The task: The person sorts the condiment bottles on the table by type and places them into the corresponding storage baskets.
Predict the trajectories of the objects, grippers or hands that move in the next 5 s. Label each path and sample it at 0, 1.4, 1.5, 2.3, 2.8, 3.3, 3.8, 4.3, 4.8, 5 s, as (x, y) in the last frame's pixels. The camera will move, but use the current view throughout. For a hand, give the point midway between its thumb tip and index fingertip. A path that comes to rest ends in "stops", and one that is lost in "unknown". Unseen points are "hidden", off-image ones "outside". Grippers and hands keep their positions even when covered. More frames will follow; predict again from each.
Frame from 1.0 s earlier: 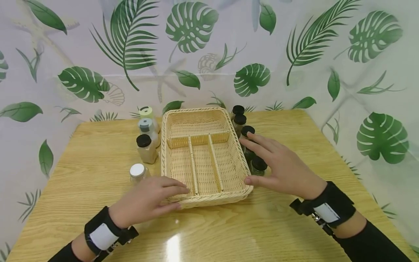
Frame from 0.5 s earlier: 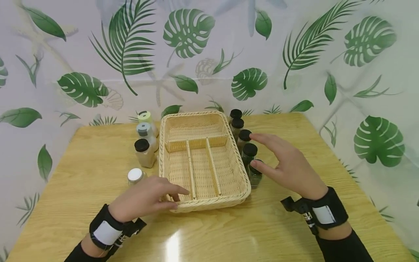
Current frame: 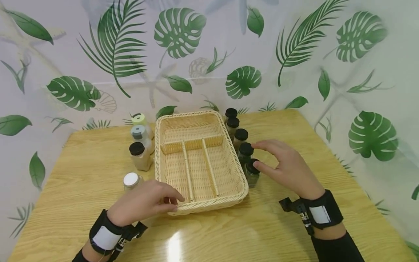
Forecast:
black-lidded glass jar of green herbs: (252, 172) (252, 172) (252, 172) (250, 171) (250, 171) (250, 171) (252, 171) (255, 168) (256, 165) (256, 163)
right hand: (256, 153) (250, 163) (249, 163) (248, 163) (247, 163) (248, 162) (251, 160) (254, 157) (255, 153) (255, 152)

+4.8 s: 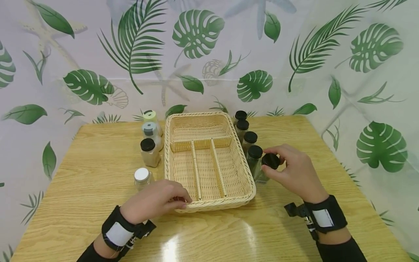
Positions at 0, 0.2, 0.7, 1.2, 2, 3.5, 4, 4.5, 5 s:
black-lidded glass jar of green herbs: (267, 168) (267, 167) (265, 166) (265, 165) (259, 163) (241, 167) (239, 169) (237, 170) (236, 171)
right hand: (265, 157) (266, 156) (265, 156) (264, 154) (260, 152) (242, 155) (240, 157) (238, 159) (237, 160)

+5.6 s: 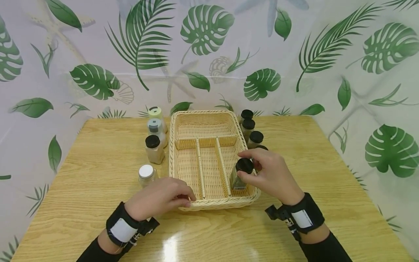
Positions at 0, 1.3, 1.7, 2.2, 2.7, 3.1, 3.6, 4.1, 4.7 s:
right hand: (242, 162) (241, 165) (241, 165) (241, 164) (240, 165) (240, 166) (240, 168) (250, 166) (265, 157)

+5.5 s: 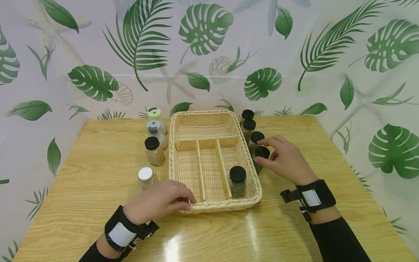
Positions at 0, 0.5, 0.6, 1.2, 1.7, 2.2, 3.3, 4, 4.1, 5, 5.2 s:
black-lidded glass jar of green spice: (261, 158) (260, 158) (260, 158) (260, 158) (261, 158) (263, 156) (260, 151) (259, 148) (259, 148) (247, 145) (242, 144)
right hand: (259, 150) (256, 150) (256, 151) (257, 151) (259, 150) (261, 147) (261, 141) (259, 138) (259, 138) (250, 135) (247, 135)

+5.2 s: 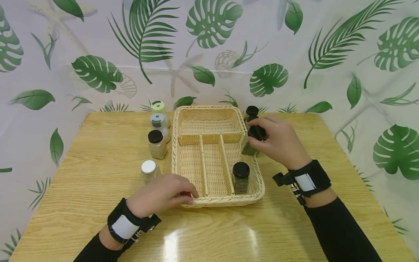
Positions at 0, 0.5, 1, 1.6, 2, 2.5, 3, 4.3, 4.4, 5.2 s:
black-lidded glass jar of green spice: (253, 140) (246, 141) (243, 144) (240, 146) (240, 148) (240, 149) (238, 150) stops
right hand: (252, 131) (245, 132) (241, 134) (240, 137) (240, 138) (239, 139) (238, 140) (235, 141) (235, 141) (244, 139)

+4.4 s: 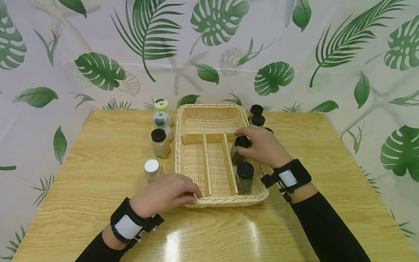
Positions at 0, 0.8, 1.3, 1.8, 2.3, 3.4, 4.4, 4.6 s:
black-lidded glass jar of brown spice: (269, 131) (269, 131) (269, 131) (269, 131) (263, 140) stops
right hand: (239, 141) (248, 139) (260, 134) stops

